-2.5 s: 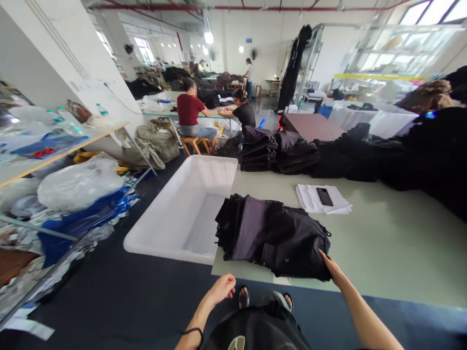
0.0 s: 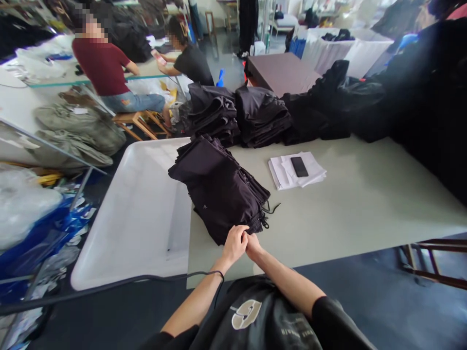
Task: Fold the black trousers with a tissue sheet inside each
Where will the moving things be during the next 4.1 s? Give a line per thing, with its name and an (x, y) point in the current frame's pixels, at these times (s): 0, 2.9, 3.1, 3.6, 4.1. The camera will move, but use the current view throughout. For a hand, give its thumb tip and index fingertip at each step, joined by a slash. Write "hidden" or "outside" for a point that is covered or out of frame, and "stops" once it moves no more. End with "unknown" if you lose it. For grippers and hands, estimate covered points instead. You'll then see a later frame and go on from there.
stack of black trousers: (220, 190) (233, 187) stops
single pair of black trousers: hidden (353, 216) (348, 215) (356, 215) (357, 201)
left hand: (244, 235)/(250, 229) (316, 250)/(317, 242) (315, 245)/(315, 241) (317, 245)/(319, 242) (319, 189)/(316, 189)
right hand: (241, 232)/(242, 233) (421, 212)/(416, 213) (409, 207)/(407, 207) (410, 192)/(407, 188) (372, 136)/(365, 137)

